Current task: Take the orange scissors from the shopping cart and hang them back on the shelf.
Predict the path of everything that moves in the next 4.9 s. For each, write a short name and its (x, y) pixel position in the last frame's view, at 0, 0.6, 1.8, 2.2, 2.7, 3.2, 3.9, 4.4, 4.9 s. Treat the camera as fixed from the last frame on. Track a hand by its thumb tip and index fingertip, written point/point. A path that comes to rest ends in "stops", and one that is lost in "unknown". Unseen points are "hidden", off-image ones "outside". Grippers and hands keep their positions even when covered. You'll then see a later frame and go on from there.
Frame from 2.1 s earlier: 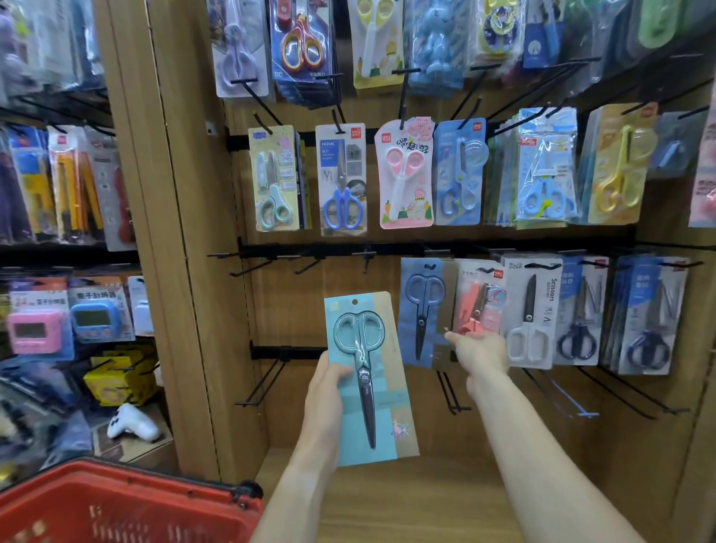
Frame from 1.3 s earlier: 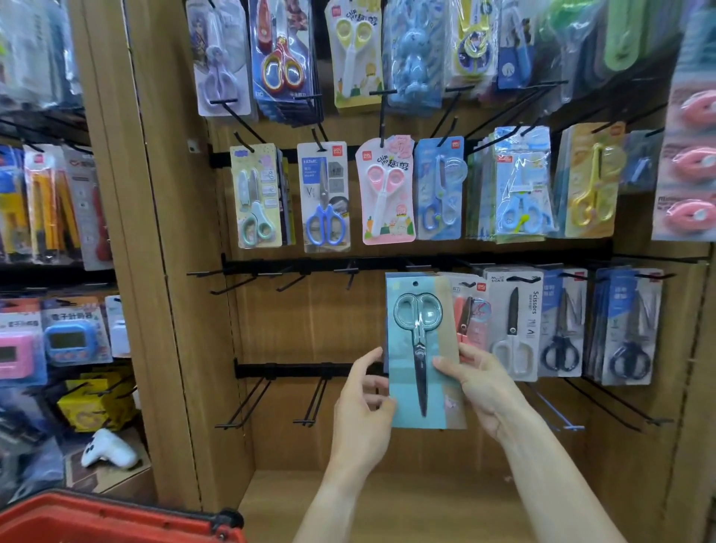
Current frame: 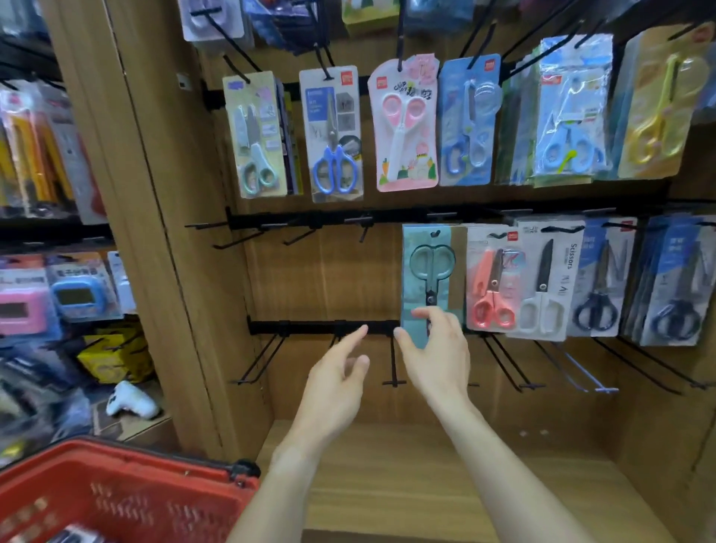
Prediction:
orange bagged scissors pack: hidden outside outside outside outside outside outside (131, 343) (205, 343)
left hand: (364, 352)/(365, 320) outside/(83, 534) outside outside outside outside outside (123, 370)/(130, 349) (159, 365)/(168, 353)
right hand: (400, 328)/(412, 313) outside/(137, 508) outside outside outside outside outside (139, 347)/(167, 335) (225, 327)/(236, 325)

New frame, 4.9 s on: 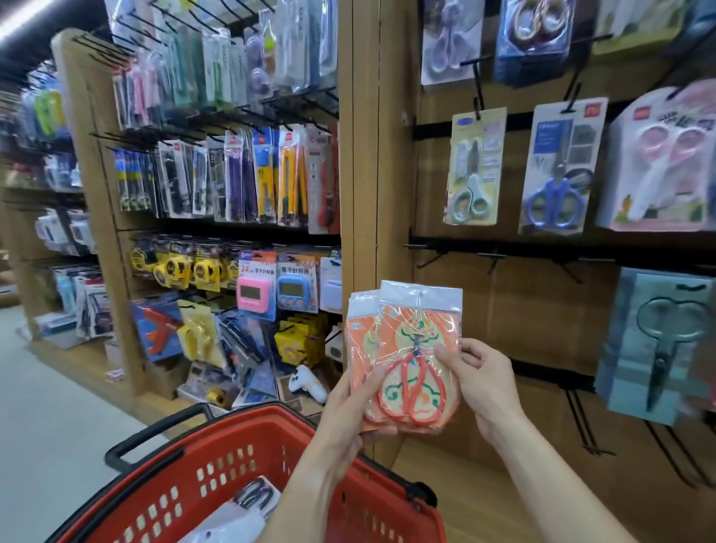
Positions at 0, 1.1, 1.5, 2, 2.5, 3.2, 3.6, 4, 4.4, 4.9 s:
orange bagged scissors pack: (418, 356) (409, 312) (406, 312) (400, 309) (398, 304) (397, 307) (410, 303) (384, 274) stops
orange bagged scissors pack: hidden (321, 334) (318, 330) (314, 326) (309, 323) (306, 323) (317, 327) (346, 335) (368, 345) (413, 329)
left hand: (389, 368)/(387, 358) (319, 349)/(314, 336) (315, 344)/(311, 331) (310, 341)/(304, 325) (305, 337)/(300, 324) (302, 337)/(297, 323) (313, 340)/(311, 326) (343, 346)/(341, 336) (345, 349)/(345, 340) (327, 348)/(330, 342)
right hand: (436, 346)/(441, 345) (432, 300)/(439, 303) (430, 300)/(438, 304) (428, 298)/(451, 275) (419, 291)/(422, 259) (423, 293)/(432, 266) (441, 300)/(432, 265) (368, 316)/(390, 316) (397, 329)/(415, 316) (431, 291)/(457, 278)

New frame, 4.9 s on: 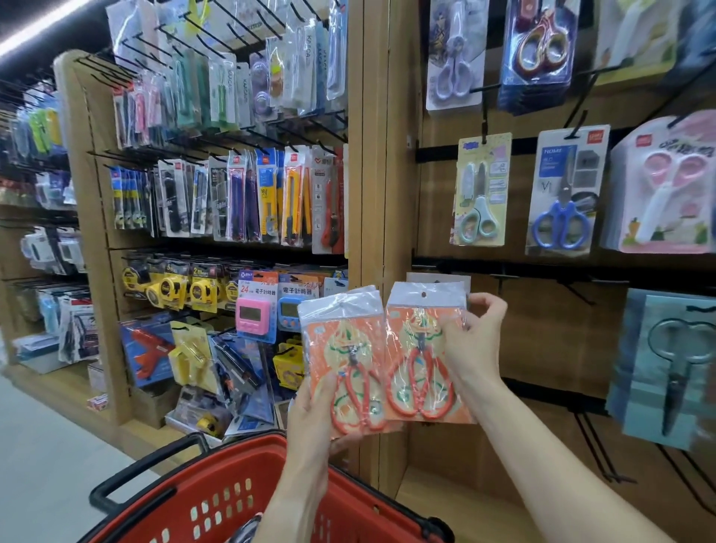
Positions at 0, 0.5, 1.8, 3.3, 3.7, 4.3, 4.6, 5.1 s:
orange bagged scissors pack: (427, 353) (434, 338) (441, 301) hidden hidden hidden hidden hidden
orange bagged scissors pack: (347, 362) (336, 355) (396, 377) (425, 333) (432, 302) (432, 302) (432, 302) hidden
orange bagged scissors pack: hidden hidden hidden (342, 360) (363, 366) (413, 383) (422, 355) (430, 335)
orange bagged scissors pack: hidden hidden hidden hidden hidden (360, 347) (333, 368) (330, 365)
left hand: (337, 373)/(339, 366) (320, 367)/(321, 359) (360, 369)/(366, 369) (306, 369)/(325, 369) (332, 367)/(344, 372) (366, 374)/(371, 377) (308, 374)/(320, 377) (306, 370)/(316, 372)
right hand: (443, 312)/(469, 299) (441, 298)/(436, 280) (423, 348)/(436, 335) (447, 297)/(443, 280) (422, 323)/(432, 317) (429, 345)/(438, 324) (437, 309)/(441, 289) (434, 297)/(443, 282)

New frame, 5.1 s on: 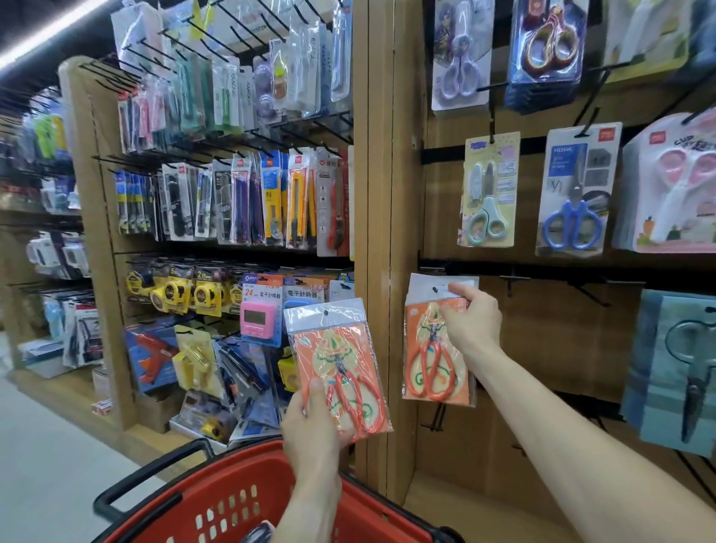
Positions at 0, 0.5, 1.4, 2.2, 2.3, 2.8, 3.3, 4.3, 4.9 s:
orange bagged scissors pack: (439, 338) (441, 330) (443, 278) (443, 278) (443, 278) hidden hidden hidden hidden
orange bagged scissors pack: (338, 369) (378, 372) (437, 343) (440, 345) (441, 345) (444, 329) (444, 321) stops
left hand: (313, 375)/(323, 377) (357, 380)/(364, 374) (367, 394)/(349, 382) (366, 402)/(351, 387) (366, 403)/(352, 387) (364, 404)/(353, 390) (302, 468)/(293, 451) outside outside/(157, 499)
right hand: (443, 299)/(451, 284) (446, 316)/(466, 288) (446, 300)/(458, 278) (445, 294)/(458, 281) (450, 296)/(460, 282) (458, 304)/(460, 284) (306, 483)/(319, 443) outside outside

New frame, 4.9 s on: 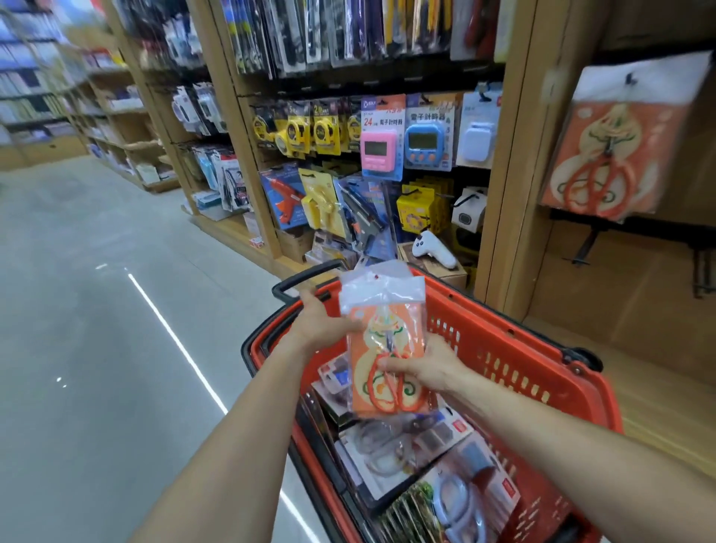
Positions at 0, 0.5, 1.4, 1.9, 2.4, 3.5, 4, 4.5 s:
orange bagged scissors pack: (386, 345) (574, 107) outside (706, 130) (671, 113) outside stops
orange bagged scissors pack: hidden hidden (578, 109) (526, 144) (547, 120) (583, 151) (624, 162) (638, 162)
orange bagged scissors pack: hidden hidden hidden hidden hidden hidden (522, 155) (481, 173)
left hand: (365, 322)/(313, 289) (517, 196)/(509, 172) (563, 183)/(557, 176) (487, 182)/(484, 181) (495, 164)/(496, 158) (529, 183)/(530, 179) (524, 186)/(522, 176) (453, 180)/(451, 171)
right hand: (382, 371)/(388, 351) (514, 179)/(523, 154) (709, 120)/outside (708, 111)/outside (655, 96)/(657, 49) (600, 145)/(614, 144) (632, 147)/(654, 134) (649, 142)/(674, 108)

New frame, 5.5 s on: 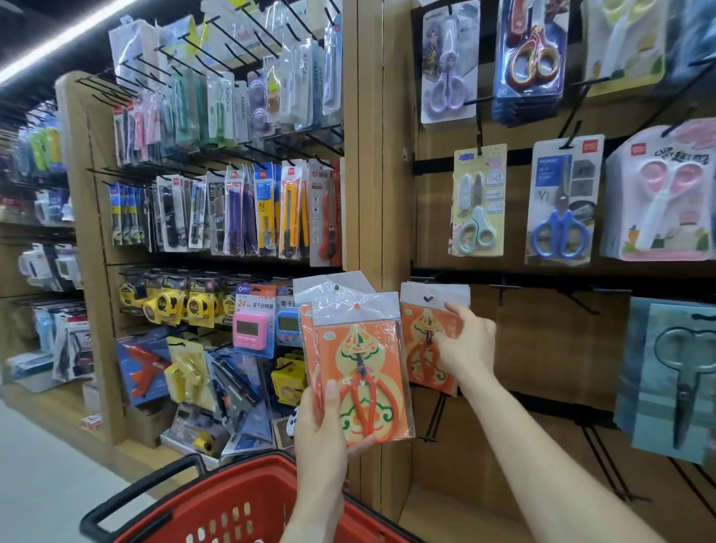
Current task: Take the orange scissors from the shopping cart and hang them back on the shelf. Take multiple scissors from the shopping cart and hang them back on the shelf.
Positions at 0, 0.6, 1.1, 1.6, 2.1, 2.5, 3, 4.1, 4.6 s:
orange bagged scissors pack: (433, 337) (448, 295) (448, 295) hidden hidden hidden hidden hidden hidden
orange bagged scissors pack: (361, 367) (419, 391) (433, 360) (435, 349) (440, 333) (440, 333) hidden hidden hidden
orange bagged scissors pack: (324, 289) (370, 332) (334, 355) (354, 357) (376, 361) (424, 381) (431, 349) stops
left hand: (332, 376)/(330, 362) (375, 383)/(378, 370) (317, 382)/(325, 377) (335, 380)/(340, 372) (356, 387)/(363, 381) (402, 403)/(409, 405) (383, 406)/(377, 396) (336, 463)/(335, 448) outside
right hand: (438, 327)/(447, 302) (432, 362)/(444, 342) (446, 313)/(449, 297) (442, 312)/(446, 294) (436, 333)/(447, 327) (428, 350)/(439, 328) (429, 320)/(442, 296) (351, 449)/(363, 410) outside

